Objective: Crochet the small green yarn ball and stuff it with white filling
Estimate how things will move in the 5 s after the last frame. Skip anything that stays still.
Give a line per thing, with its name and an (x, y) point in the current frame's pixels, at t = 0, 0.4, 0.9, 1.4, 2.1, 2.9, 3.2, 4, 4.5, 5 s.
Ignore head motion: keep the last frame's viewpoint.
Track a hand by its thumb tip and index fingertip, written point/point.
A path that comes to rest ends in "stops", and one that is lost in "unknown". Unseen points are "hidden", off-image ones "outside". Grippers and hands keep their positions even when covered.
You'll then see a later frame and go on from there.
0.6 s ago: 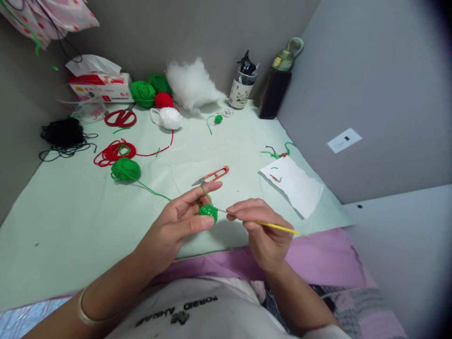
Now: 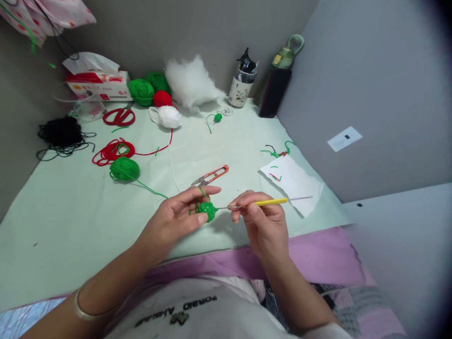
yellow-handled crochet hook: (263, 202) (260, 204) (260, 211) (258, 205) (259, 200) (245, 256) (238, 263) (268, 234) (264, 214) (261, 207)
small green crochet piece: (207, 212) (203, 218) (216, 214) (214, 218) (212, 216) (208, 212) (220, 211) (209, 211) (205, 223) (207, 220)
left hand: (211, 214)/(219, 191) (203, 203)/(225, 200) (225, 222)/(221, 183) (224, 225)/(220, 181) (224, 222)/(221, 184) (215, 214)/(218, 182) (217, 216)/(220, 189) (220, 218)/(218, 174) (210, 207)/(229, 195) (209, 216)/(223, 193)
right hand: (247, 203)/(239, 205) (246, 204)/(240, 206) (233, 210)/(225, 209) (238, 207)/(228, 208) (245, 202)/(235, 208) (218, 226)/(200, 228) (218, 229)/(214, 222) (240, 225)/(234, 219) (245, 216)/(238, 215) (245, 208)/(238, 209)

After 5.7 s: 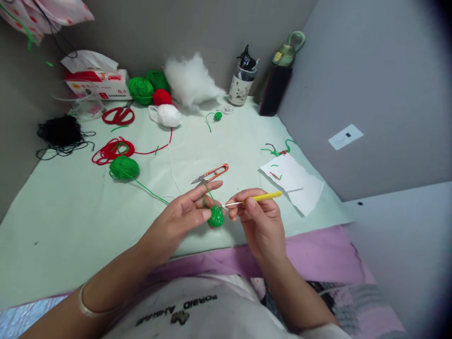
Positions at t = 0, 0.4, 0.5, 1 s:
yellow-handled crochet hook: (260, 198) (263, 198) (263, 203) (261, 239)
left hand: (216, 209)/(224, 184) (214, 212)/(226, 191) (220, 218)/(226, 188) (222, 217)/(217, 170)
right hand: (245, 197)/(237, 200) (249, 199)/(241, 204) (246, 204)/(237, 206) (226, 221)/(216, 217)

